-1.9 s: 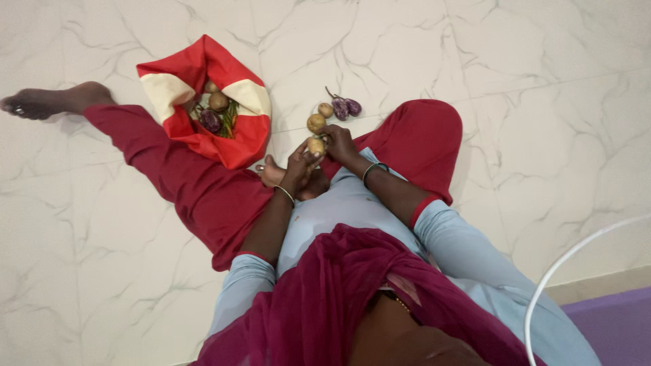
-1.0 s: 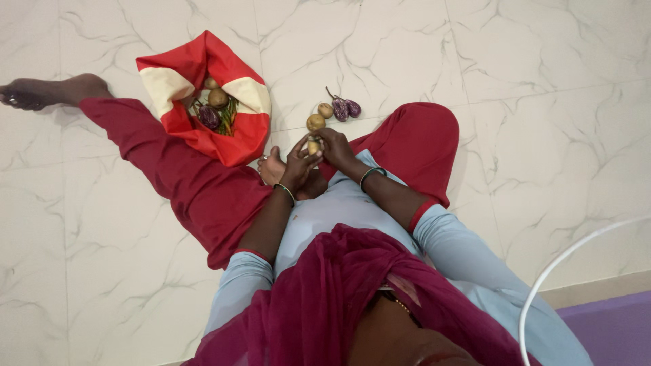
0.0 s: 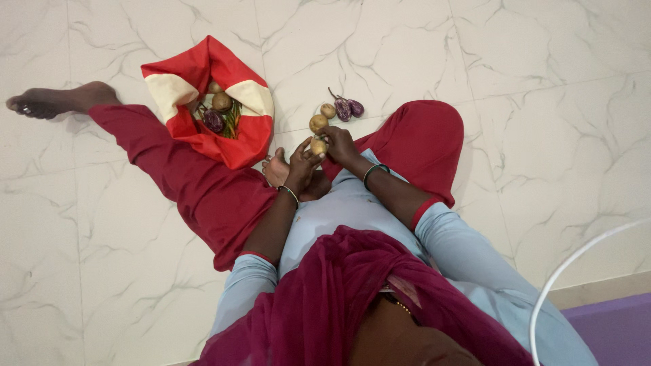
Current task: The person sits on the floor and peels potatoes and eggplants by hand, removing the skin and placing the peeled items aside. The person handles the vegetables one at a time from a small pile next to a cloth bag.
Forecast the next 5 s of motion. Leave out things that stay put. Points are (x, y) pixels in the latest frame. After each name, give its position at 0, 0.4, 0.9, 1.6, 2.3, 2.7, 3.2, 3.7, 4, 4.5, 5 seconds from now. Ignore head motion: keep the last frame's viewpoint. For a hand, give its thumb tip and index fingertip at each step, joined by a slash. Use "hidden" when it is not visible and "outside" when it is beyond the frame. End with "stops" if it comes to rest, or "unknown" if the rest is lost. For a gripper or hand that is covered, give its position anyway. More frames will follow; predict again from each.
oval yellow potato: (318, 146) (319, 149) (320, 148) (311, 144) (313, 145) (313, 145) (319, 148) (310, 142) (318, 144) (313, 137) (323, 108)
small grey-green wiping cloth: (324, 138) (324, 141) (326, 140) (324, 143) (322, 146) (328, 138) (327, 141) (322, 146) (326, 139) (326, 139) (333, 105)
left hand: (322, 155)/(312, 137) (324, 157)/(314, 140) (322, 154)/(317, 138) (318, 149)/(308, 139) (315, 146)/(312, 139) (310, 145)/(308, 140) (319, 149)/(316, 137) (316, 148)/(307, 136) (323, 151)/(317, 133) (318, 143)/(310, 131) (325, 146)/(315, 131)
right hand: (324, 136)/(318, 130) (326, 138)/(320, 133) (327, 137)/(319, 131) (322, 145)/(317, 138) (325, 140)/(318, 135) (327, 136)/(322, 131) (328, 139)/(320, 134) (324, 143)/(316, 136) (329, 136)/(321, 129) (325, 137)/(321, 131) (324, 120)/(325, 99)

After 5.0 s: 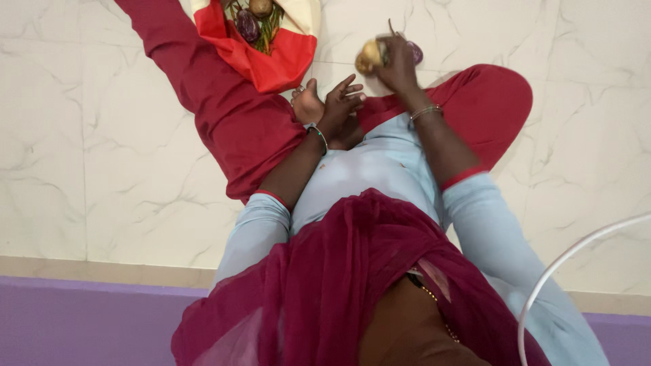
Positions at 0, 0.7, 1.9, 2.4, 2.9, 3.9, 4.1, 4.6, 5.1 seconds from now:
oval yellow potato: (373, 53) (360, 37) (366, 49) stops
small purple striped eggplant: (247, 25) (247, 25) hidden (342, 75) (365, 105) stops
small grey-green wiping cloth: (384, 51) (370, 24) (452, 46) (418, 53) (372, 96) hidden hidden (371, 100) hidden
left hand: (362, 98)/(354, 77) (358, 98)/(359, 85) (261, 45)/(258, 40) (342, 80)/(337, 61) (367, 113)/(362, 87) (365, 116)/(359, 89) (365, 111)/(356, 88) (364, 109)/(359, 86) (358, 103)/(355, 83)
right hand: (369, 68)/(378, 42) (374, 35)/(362, 15) (457, 52)/(453, 40) (423, 57)/(422, 40) (375, 93)/(369, 86) (366, 104)/(365, 95) (368, 100)/(363, 92) (375, 94)/(367, 87) (372, 92)/(368, 84)

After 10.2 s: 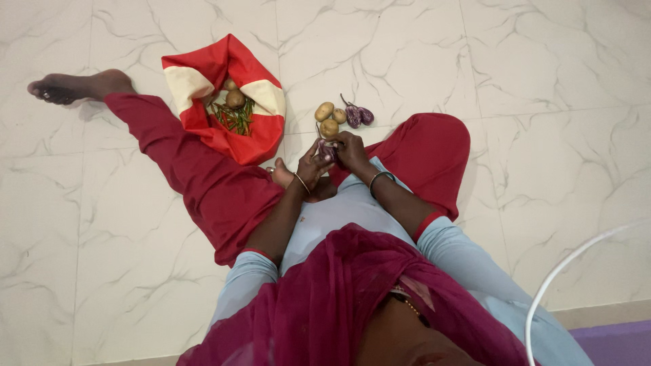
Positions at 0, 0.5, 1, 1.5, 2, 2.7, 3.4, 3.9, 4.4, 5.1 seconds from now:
left hand: (328, 157)/(319, 139) (327, 156)/(319, 138) (325, 154)/(319, 138) (319, 147)/(319, 139) (319, 149)/(317, 140) (316, 146)/(314, 139) (316, 147)/(315, 138) (317, 150)/(311, 138) (317, 149)/(312, 138) (324, 155)/(322, 140)

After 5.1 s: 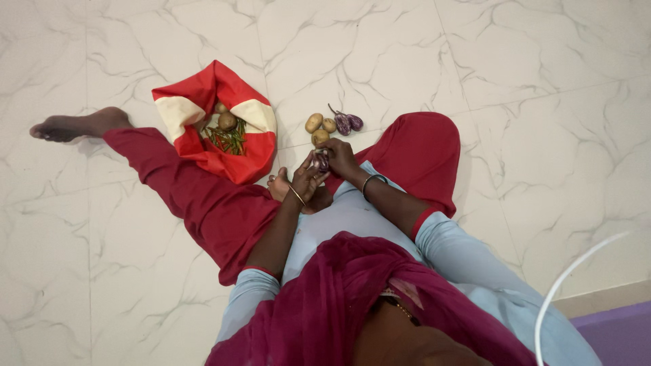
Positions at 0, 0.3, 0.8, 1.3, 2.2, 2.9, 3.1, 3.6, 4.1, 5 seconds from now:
small purple striped eggplant: (320, 162) (311, 161) (314, 160) (306, 158) (311, 157) (310, 156) (316, 159) (311, 157) (310, 159) (320, 160)
left hand: (317, 164)/(314, 149) (308, 160)/(304, 149) (310, 157)/(309, 149) (305, 156)/(303, 149) (313, 161)/(307, 148) (311, 159)/(308, 148) (318, 163)/(312, 150) (314, 161)/(308, 148) (316, 163)/(309, 150) (321, 166)/(313, 148)

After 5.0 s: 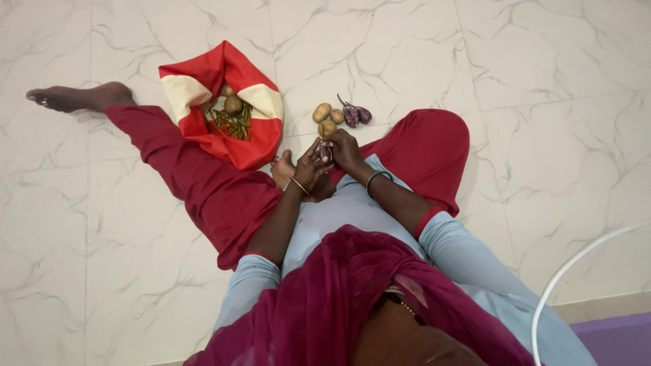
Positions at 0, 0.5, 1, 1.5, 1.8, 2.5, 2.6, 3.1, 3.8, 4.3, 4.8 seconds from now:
small purple striped eggplant: (325, 151) (325, 154) (318, 145) (315, 146) (319, 147) (315, 147) (318, 146) (338, 120) (359, 97) stops
small grey-green wiping cloth: hidden hidden hidden hidden (326, 146) (327, 147) (332, 142) (347, 118) (366, 90) (372, 93) (326, 92)
left hand: (326, 157)/(319, 138) (330, 160)/(325, 142) (325, 157)/(315, 139) (323, 156)/(314, 139) (323, 153)/(315, 136) (317, 149)/(312, 139) (319, 151)/(314, 139) (335, 158)/(328, 139) (332, 158)/(332, 149) (332, 156)/(331, 147) (362, 149)/(369, 143)
right hand: (331, 142)/(324, 137) (330, 146)/(323, 142) (321, 154)/(318, 147) (325, 148)/(318, 145) (329, 141)/(321, 138) (329, 146)/(324, 140) (331, 140)/(330, 134) (335, 128)/(341, 111) (357, 89)/(361, 89) (370, 95)/(365, 84) (327, 84)/(324, 73)

